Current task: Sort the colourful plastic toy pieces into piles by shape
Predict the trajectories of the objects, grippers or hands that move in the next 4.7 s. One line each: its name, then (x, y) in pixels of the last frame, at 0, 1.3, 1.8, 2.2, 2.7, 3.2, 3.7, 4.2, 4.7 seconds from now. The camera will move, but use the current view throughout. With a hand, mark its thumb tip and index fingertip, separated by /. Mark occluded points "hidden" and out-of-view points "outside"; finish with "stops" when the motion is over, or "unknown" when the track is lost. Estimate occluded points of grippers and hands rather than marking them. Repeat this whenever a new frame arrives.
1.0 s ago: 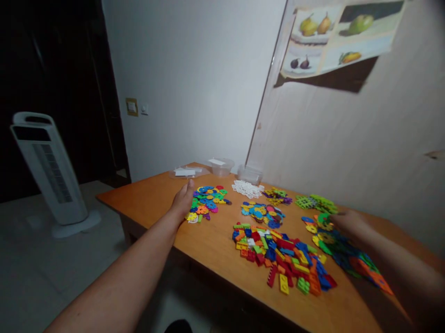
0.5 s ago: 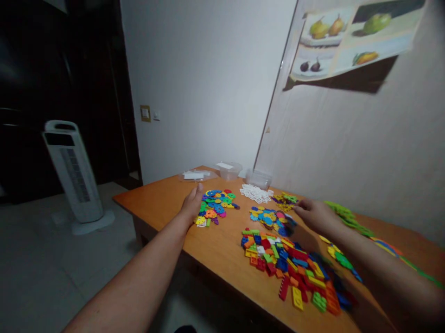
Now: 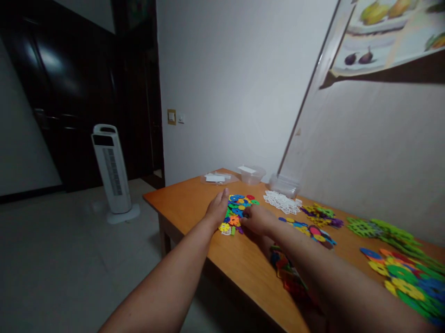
orange snowflake disc: (234, 221) (234, 221) (234, 221) (266, 218) (305, 214) hidden hidden hidden hidden
right hand: (242, 220)/(244, 220) (376, 239)/(371, 243) (243, 221)/(241, 220) (234, 218)/(238, 221) (309, 214)/(310, 224) unknown

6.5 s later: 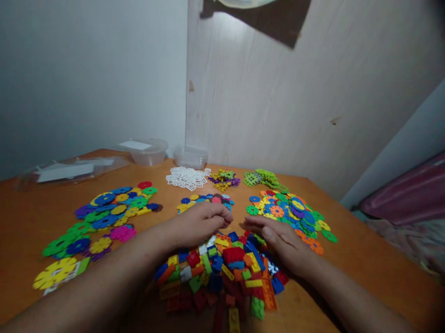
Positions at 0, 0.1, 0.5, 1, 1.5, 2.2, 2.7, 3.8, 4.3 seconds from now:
green snowflake disc: (149, 191) (149, 191) (149, 191) (149, 191) (149, 191) (149, 191) hidden (184, 175) (250, 227)
left hand: (226, 222)/(233, 226) (226, 226)/(234, 230) (226, 228)/(234, 234) (226, 231)/(234, 238) (225, 231)/(232, 236) (225, 223)/(230, 227) (163, 185)/(158, 186) (181, 174)/(180, 176) (242, 227)/(244, 232)
right hand: (261, 231)/(246, 222) (260, 234)/(245, 222) (255, 244)/(241, 229) (253, 254)/(239, 231) (254, 253)/(240, 230) (263, 239)/(247, 223) (264, 225)/(254, 220) (259, 224)/(253, 217) (255, 236)/(246, 235)

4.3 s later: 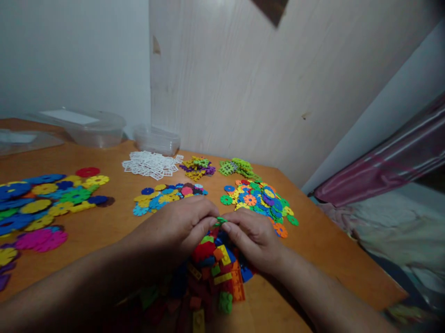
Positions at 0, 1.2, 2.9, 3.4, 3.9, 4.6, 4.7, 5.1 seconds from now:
yellow snowflake disc: (97, 180) (101, 182) (189, 195) (233, 201) (270, 193) stops
left hand: (212, 221)/(215, 225) (108, 178)/(94, 181) (189, 192)/(194, 192) (207, 211)/(208, 213) (121, 150)/(124, 156) (92, 172)/(89, 168) (101, 177)/(100, 176) (109, 180)/(103, 184)
right hand: (225, 229)/(217, 228) (263, 192)/(261, 191) (240, 217)/(232, 203) (243, 209)/(237, 207) (268, 194)/(266, 194) (263, 193)/(261, 192) stops

